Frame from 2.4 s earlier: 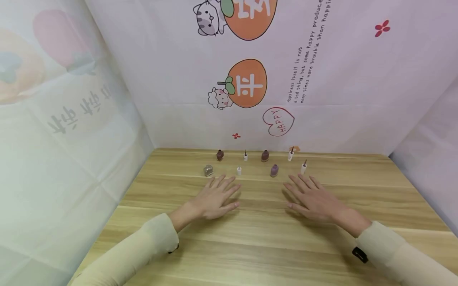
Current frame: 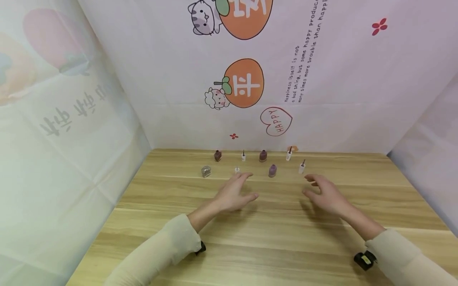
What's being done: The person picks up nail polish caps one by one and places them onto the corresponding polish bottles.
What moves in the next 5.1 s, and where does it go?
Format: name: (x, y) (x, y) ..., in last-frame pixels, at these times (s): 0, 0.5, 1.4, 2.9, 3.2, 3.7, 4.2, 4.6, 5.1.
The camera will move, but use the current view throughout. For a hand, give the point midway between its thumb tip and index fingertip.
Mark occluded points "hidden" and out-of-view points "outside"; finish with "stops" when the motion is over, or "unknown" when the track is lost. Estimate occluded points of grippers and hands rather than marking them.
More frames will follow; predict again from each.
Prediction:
left hand: (259, 184) (264, 179) (271, 171) (275, 168) (275, 169) (278, 171) stops
right hand: (309, 183) (312, 180) (315, 173) (308, 168) stops

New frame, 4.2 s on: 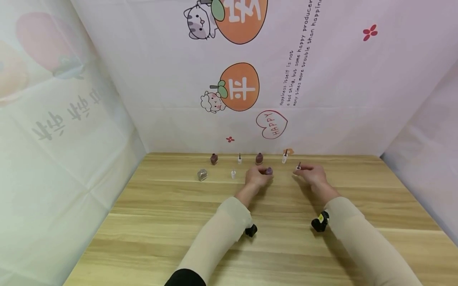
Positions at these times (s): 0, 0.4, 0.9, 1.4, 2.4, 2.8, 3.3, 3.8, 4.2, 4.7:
purple nail polish bottle: (269, 172) (269, 172) (269, 173) (268, 175) (265, 180) (263, 182) (261, 185) (260, 186) (259, 189) (260, 190)
white cap with purple brush: (298, 168) (297, 168) (299, 170) (299, 173) (297, 178) (296, 180) (295, 180) (292, 181) (288, 182) (285, 183)
left hand: (276, 173) (276, 173) (276, 174) (276, 176) (274, 184) (270, 186) (268, 189) (268, 190) (267, 192) (268, 194)
right hand: (301, 169) (301, 169) (302, 171) (301, 174) (299, 180) (299, 181) (299, 181) (296, 180) (293, 181) (290, 183)

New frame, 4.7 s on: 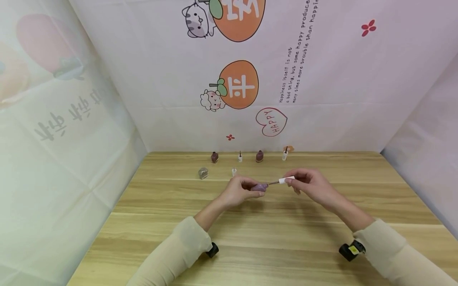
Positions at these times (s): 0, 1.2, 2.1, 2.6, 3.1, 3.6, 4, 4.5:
white cap with purple brush: (285, 180) (282, 183) (277, 187) (275, 187) stops
right hand: (290, 180) (286, 183) (281, 186) (280, 185) (283, 189) (282, 185) (284, 189) (286, 189)

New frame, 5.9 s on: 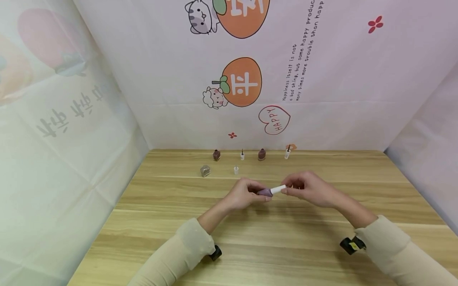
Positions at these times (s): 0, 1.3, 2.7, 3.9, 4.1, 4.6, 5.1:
purple nail polish bottle: (264, 192) (264, 194) (264, 194) (275, 195) (276, 195) (282, 192) (296, 183)
white cap with purple brush: (278, 189) (276, 191) (276, 191) (277, 186) (278, 186) (285, 183) (299, 174)
left hand: (275, 196) (275, 197) (275, 197) (282, 198) (282, 197) (288, 193) (300, 185)
right hand: (286, 191) (286, 190) (286, 193) (281, 188) (281, 188) (289, 184) (303, 175)

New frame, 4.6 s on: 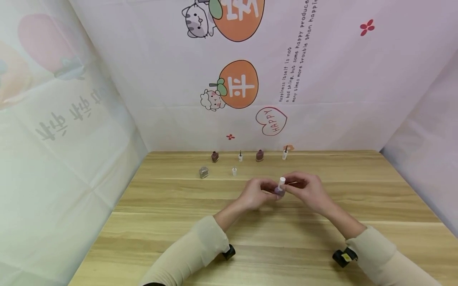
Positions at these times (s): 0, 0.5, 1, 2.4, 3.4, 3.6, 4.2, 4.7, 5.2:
purple nail polish bottle: (279, 191) (292, 183) (307, 177) (320, 174) stops
white cap with purple brush: (282, 183) (295, 174) (310, 168) (324, 166) stops
left hand: (285, 193) (297, 185) (312, 179) (326, 174) (310, 180) (306, 181) (287, 185) (268, 183) (249, 185)
right hand: (286, 184) (300, 175) (314, 169) (330, 165) (342, 172) (339, 175) (317, 181) (292, 178) (274, 178)

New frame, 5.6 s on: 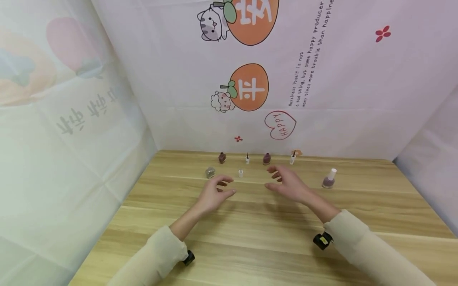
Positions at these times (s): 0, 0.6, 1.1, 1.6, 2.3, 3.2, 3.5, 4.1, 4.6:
left hand: (239, 185) (219, 180) (214, 172) (214, 170) (216, 171) (218, 173) (220, 173) (220, 174) (226, 177)
right hand: (271, 178) (262, 174) (256, 170) (249, 171) (245, 173) (244, 173) (245, 172) (247, 172) (251, 175)

